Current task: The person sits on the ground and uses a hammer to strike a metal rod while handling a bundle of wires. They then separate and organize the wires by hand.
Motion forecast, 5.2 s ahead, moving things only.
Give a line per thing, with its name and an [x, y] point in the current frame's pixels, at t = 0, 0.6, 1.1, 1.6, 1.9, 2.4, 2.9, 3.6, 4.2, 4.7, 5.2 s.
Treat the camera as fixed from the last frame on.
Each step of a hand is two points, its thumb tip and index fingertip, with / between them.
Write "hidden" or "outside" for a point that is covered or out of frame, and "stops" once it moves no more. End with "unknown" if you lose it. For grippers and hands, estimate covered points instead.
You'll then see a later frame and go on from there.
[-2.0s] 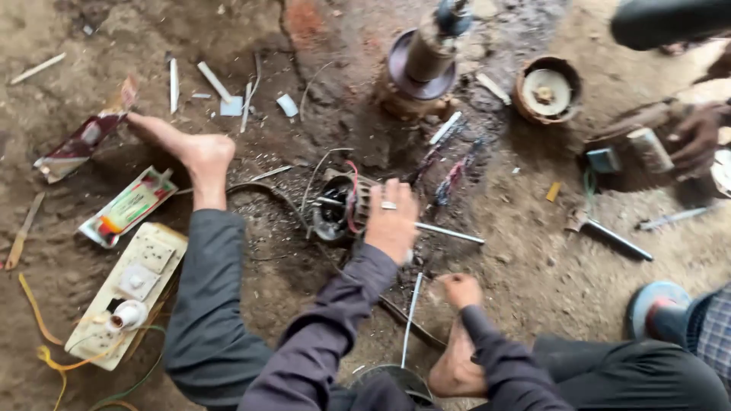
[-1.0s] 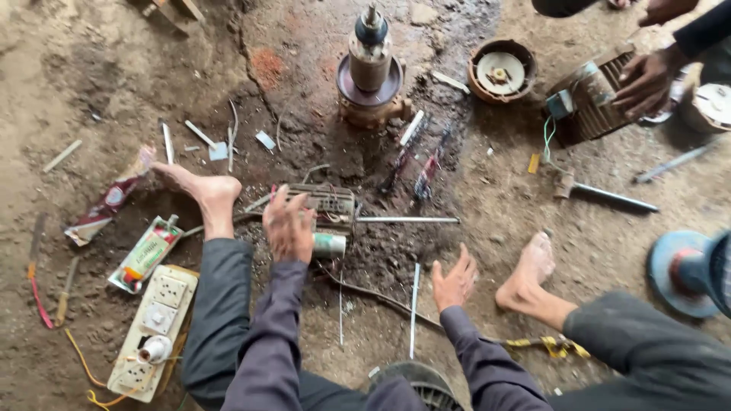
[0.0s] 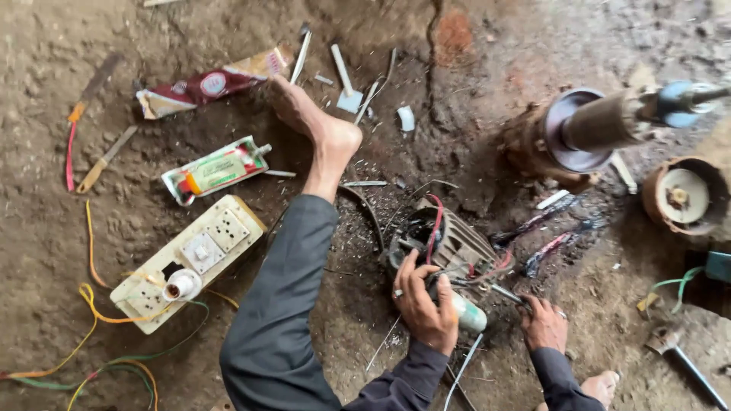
ribbed motor housing with white capacitor: [443, 257] [425, 245] [528, 303] [528, 303] [528, 303] [528, 303] [467, 252] [432, 259] [453, 242] [446, 230] [443, 237]
long metal rod: [506, 293] [494, 288] [494, 288] [494, 288] [484, 293] [498, 320] [549, 327] stops
hammer with metal handle: [689, 368] [689, 368] [689, 368] [668, 373] [647, 387] [636, 369] [658, 382] [576, 374] [509, 398] [565, 405] outside
left hand: [442, 278]/[433, 271] [418, 239]/[407, 219] outside [574, 374]/[586, 347] [515, 310]/[508, 288] [465, 305]/[466, 299] [470, 284]/[465, 275] [511, 292]/[491, 283] [491, 287]/[488, 268] [459, 260]/[453, 254] [457, 261]/[449, 255]
right hand: [520, 310]/[523, 295] outside outside [643, 355]/[649, 349] [641, 354]/[638, 352] [619, 374]/[627, 383] [625, 346]/[634, 365] [523, 356]/[530, 368] [503, 379]/[496, 384] [549, 394]/[534, 395] [562, 406]/[546, 410]

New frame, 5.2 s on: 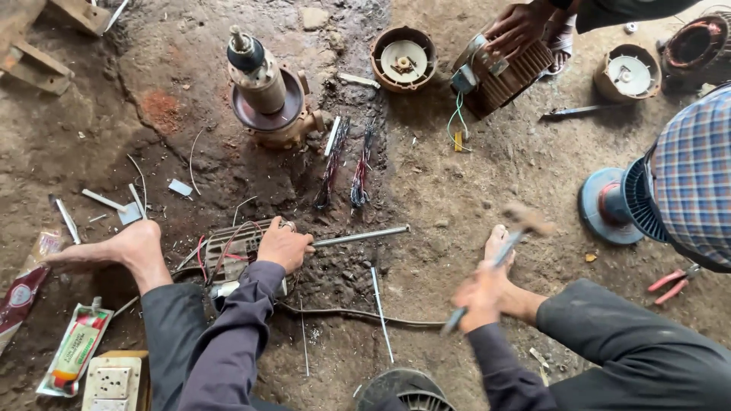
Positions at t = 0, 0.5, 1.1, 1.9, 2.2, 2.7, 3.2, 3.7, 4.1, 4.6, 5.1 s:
ribbed motor housing with white capacitor: [240, 258] [231, 259] [263, 265] stops
long metal rod: [360, 236] [360, 236] [360, 236] [363, 240] [363, 239] [360, 236] [357, 235] [357, 268] [354, 248] [351, 244] [344, 241]
hammer with metal handle: [493, 265] [438, 233] [414, 197] [428, 220] [464, 249] [468, 265] [467, 275] [415, 275] [440, 287] [426, 288] [420, 285]
left hand: [311, 246]/[303, 246] [309, 252]/[302, 249] [339, 350]/[338, 335] [391, 242]/[383, 227] [391, 225]/[380, 236] [386, 222]/[378, 233] [378, 221]/[369, 231] [382, 250]/[374, 255] [375, 235]/[367, 245] [369, 231]/[362, 239] [366, 233]/[361, 238]
right hand: [480, 266]/[473, 279] [426, 230]/[426, 241] [402, 191]/[405, 204] [416, 223]/[421, 232] [453, 250]/[453, 260] [470, 274]/[463, 294] [471, 279]/[460, 297] [419, 293]/[412, 303] [446, 290]/[438, 303] [422, 301]/[416, 312] [420, 299]/[416, 311]

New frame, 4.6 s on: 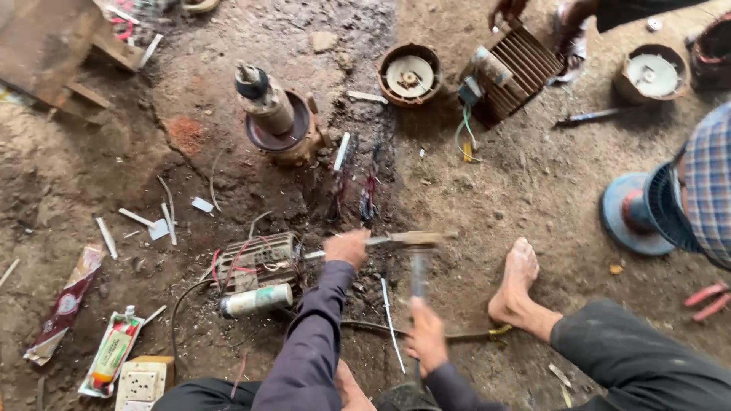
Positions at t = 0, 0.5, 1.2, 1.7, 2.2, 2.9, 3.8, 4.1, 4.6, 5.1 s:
long metal rod: [347, 247] [341, 244] [341, 250] [337, 246] [337, 251] [308, 260] stops
hammer with metal handle: [419, 291] [413, 287] [447, 288] [434, 292] [424, 288] [424, 273] [444, 280] [402, 284] [463, 280] [442, 295]
bundle of dark winding wires with white sleeves: hidden hidden hidden hidden [201, 272] [201, 272] [201, 272] [193, 278] [196, 274] [188, 282]
left hand: [366, 234]/[360, 242] [364, 236]/[360, 241] [360, 240]/[357, 244] [356, 232]/[350, 242] [353, 239]/[352, 242] [179, 403]/[187, 384] [177, 293]/[189, 292] [173, 268]/[199, 266] [179, 262]/[193, 261] [170, 271]/[176, 269]
right hand: [415, 303]/[409, 315] [413, 302]/[409, 313] [452, 292]/[440, 306] [436, 298]/[427, 313] [425, 300]/[416, 312] [429, 268]/[420, 282] [439, 267]/[430, 282] [404, 277]/[400, 292] [452, 276]/[445, 288] [436, 286]/[428, 299]

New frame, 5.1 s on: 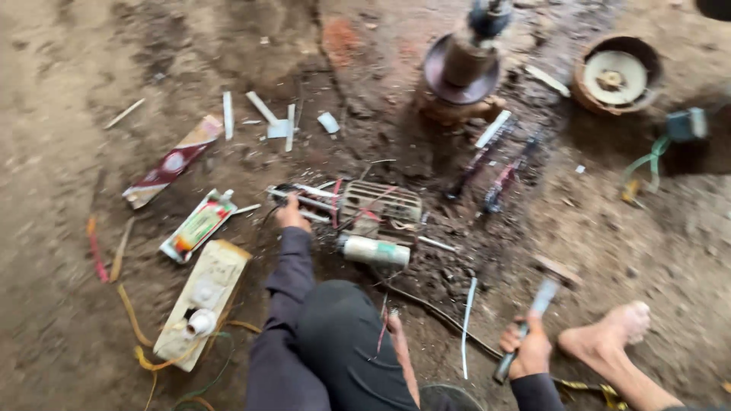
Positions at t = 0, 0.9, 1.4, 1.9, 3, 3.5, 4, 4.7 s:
long metal rod: [432, 242] [272, 202] [263, 210] [48, 271] [505, 268] [557, 298] [541, 314] [541, 314]
hammer with metal handle: [531, 317] [543, 317] [538, 303] [546, 292] [558, 303] stops
bundle of dark winding wires with white sleeves: [302, 200] [251, 193] [232, 201] outside [459, 189] [548, 277] [562, 284] [545, 291]
left hand: [286, 182]/[290, 183] [226, 186]/[230, 189] [184, 197]/[197, 197] outside [401, 164]/[412, 183] [488, 247]/[493, 257] [505, 318]/[514, 300] [482, 312]/[498, 303]
right hand: [531, 307]/[515, 314] [542, 306]/[528, 317] [531, 293]/[515, 307] [528, 287]/[538, 294] [504, 306]/[501, 309] [538, 310]/[559, 280] [554, 319]/[534, 313] [561, 326]/[539, 320]

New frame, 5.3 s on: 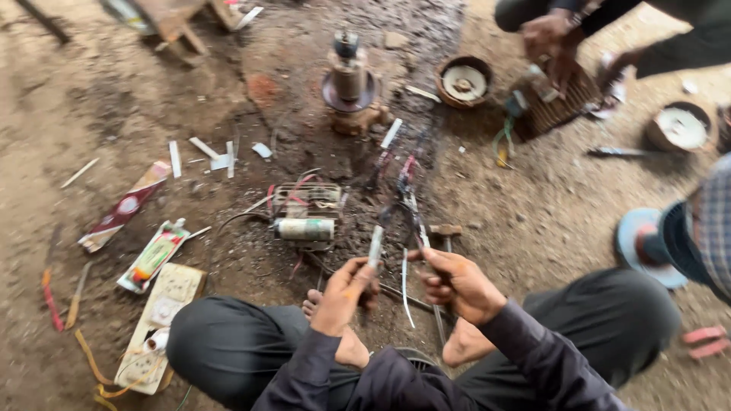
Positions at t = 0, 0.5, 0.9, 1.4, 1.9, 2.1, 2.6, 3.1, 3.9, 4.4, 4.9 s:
bundle of dark winding wires with white sleeves: [397, 223] [415, 284] [465, 223] [452, 243] [445, 255] [452, 240] [404, 279] [403, 255] [484, 250] [449, 271] [400, 273]
left hand: [367, 270]/[379, 267] [326, 304]/[325, 314] [330, 287]/[332, 264] [309, 275]/[318, 268] [309, 273]/[319, 267] [316, 276]/[328, 270] [388, 256]/[409, 266] [398, 237]/[409, 241] [377, 242]/[396, 242] [382, 249]/[398, 250] [402, 235]/[406, 233]
right hand: [432, 243]/[408, 252] [492, 299]/[488, 310] [541, 262]/[524, 275] [473, 279]/[478, 272] [448, 292]/[467, 282] [445, 294]/[453, 295] [418, 334]/[421, 342] [448, 321]/[444, 329] [488, 272]/[490, 273] [458, 295]/[457, 299] [423, 333]/[427, 338]

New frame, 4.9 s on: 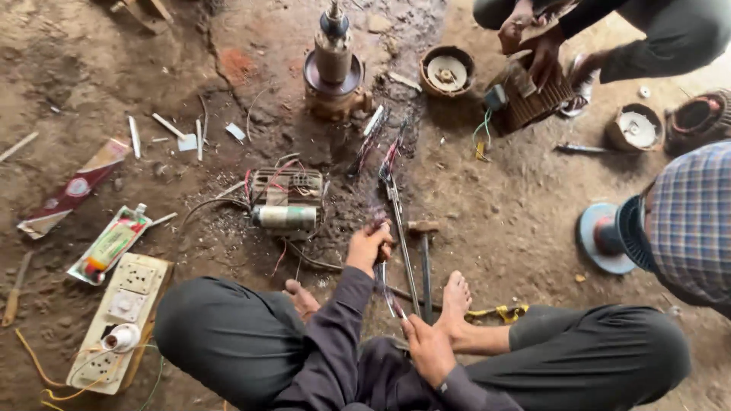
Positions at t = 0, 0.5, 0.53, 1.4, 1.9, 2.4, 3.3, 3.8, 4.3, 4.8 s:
bundle of dark winding wires with white sleeves: [383, 265] [362, 255] [360, 256] [377, 221] [374, 207] [384, 205] [371, 222] [375, 218] [368, 207] [369, 199]
left hand: [385, 226]/[389, 225] [358, 195]/[367, 201] [359, 194]/[367, 197] [386, 227]/[394, 223] [367, 196]/[383, 209] [375, 205]/[386, 209] [358, 209]/[368, 219] [365, 212]/[376, 217] [367, 211]/[369, 221] [370, 210]/[375, 217]
right hand: [404, 325]/[408, 330] [405, 326]/[409, 331] [403, 327]/[408, 330] [401, 307]/[403, 300] [395, 196]/[385, 176] [410, 192]/[402, 190] [413, 194]/[407, 183] [407, 197]/[398, 189] [408, 194]/[398, 187] [400, 209]/[380, 188]

